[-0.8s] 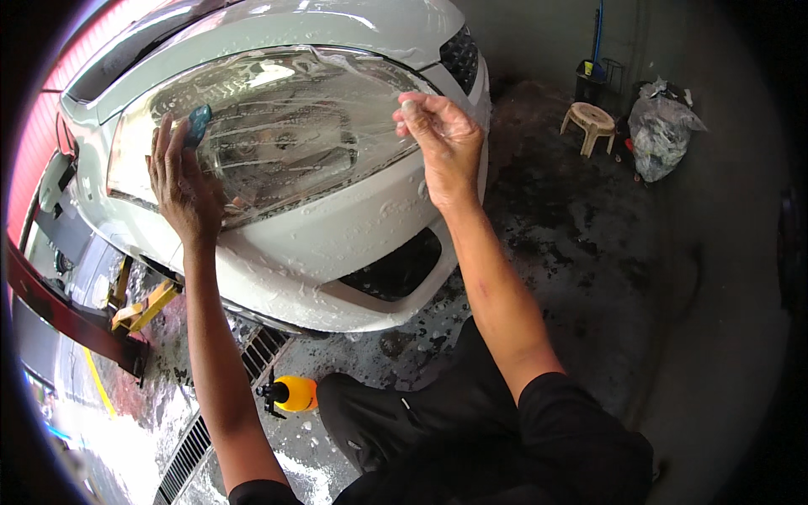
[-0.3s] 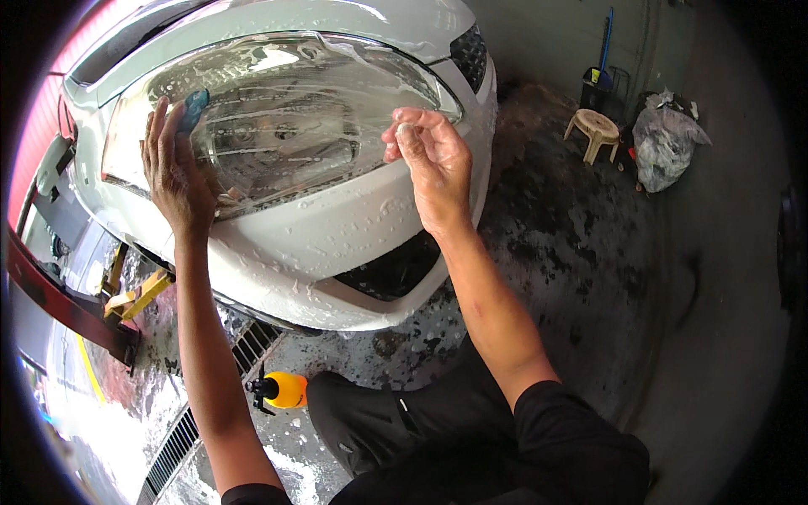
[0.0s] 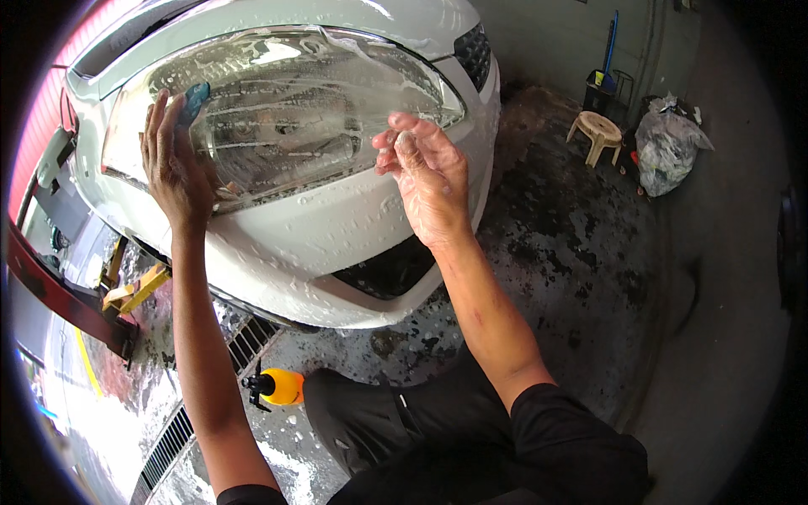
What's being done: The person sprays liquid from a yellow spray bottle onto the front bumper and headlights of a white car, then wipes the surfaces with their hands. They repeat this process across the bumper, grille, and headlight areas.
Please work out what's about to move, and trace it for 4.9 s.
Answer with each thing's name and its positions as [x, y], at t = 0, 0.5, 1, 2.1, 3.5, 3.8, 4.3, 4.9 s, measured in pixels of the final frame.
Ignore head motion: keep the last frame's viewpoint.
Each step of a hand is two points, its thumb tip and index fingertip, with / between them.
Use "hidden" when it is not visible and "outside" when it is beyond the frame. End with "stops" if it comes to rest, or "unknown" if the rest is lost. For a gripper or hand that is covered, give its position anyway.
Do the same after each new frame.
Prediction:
small blue squeegee: [193, 102] [190, 100] [192, 95] [192, 97] [191, 101] [189, 108] [186, 113] [176, 119]
left hand: [179, 128]/[180, 95] [175, 131]/[177, 93] [175, 126]/[178, 93] [174, 124]/[178, 91] [173, 124]/[177, 93] [172, 131]/[177, 98] [177, 132]/[178, 103] [165, 140]/[167, 109]
right hand: [410, 131]/[394, 132] [462, 203]/[452, 220] [403, 214]/[427, 181] [426, 234]/[443, 180] [394, 136]/[433, 71] [373, 123]/[403, 38] [393, 91]/[407, 24] [375, 84]/[383, 10]

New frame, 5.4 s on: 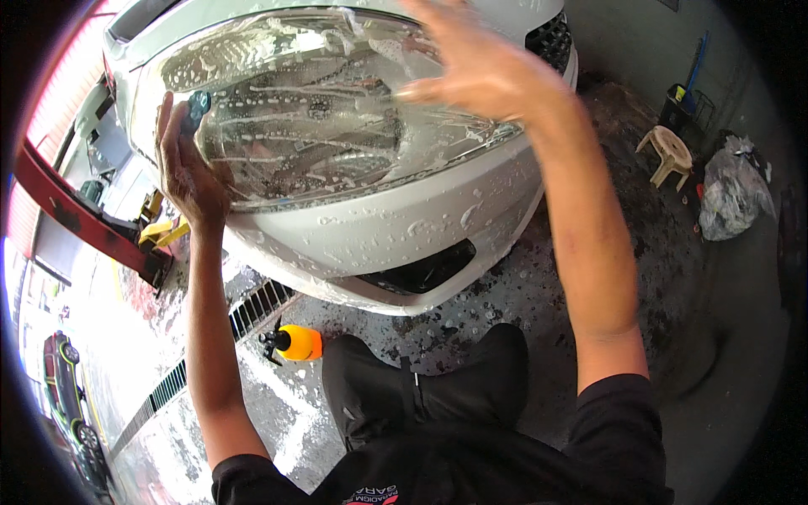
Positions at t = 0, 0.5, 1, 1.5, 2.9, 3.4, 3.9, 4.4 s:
small blue squeegee: [196, 110] [196, 104] [195, 106] [197, 106] [209, 96] [212, 96] stops
left hand: [183, 132]/[182, 104] [184, 127]/[185, 96] [185, 127]/[186, 98] [185, 125]/[185, 98] [196, 119]/[196, 89] [202, 119]/[199, 89] unknown
right hand: [402, 94]/outside [386, 96]/outside [413, 87]/outside [424, 89]/outside [306, 105]/outside [305, 98]/outside [334, 91]/outside [313, 103]/outside

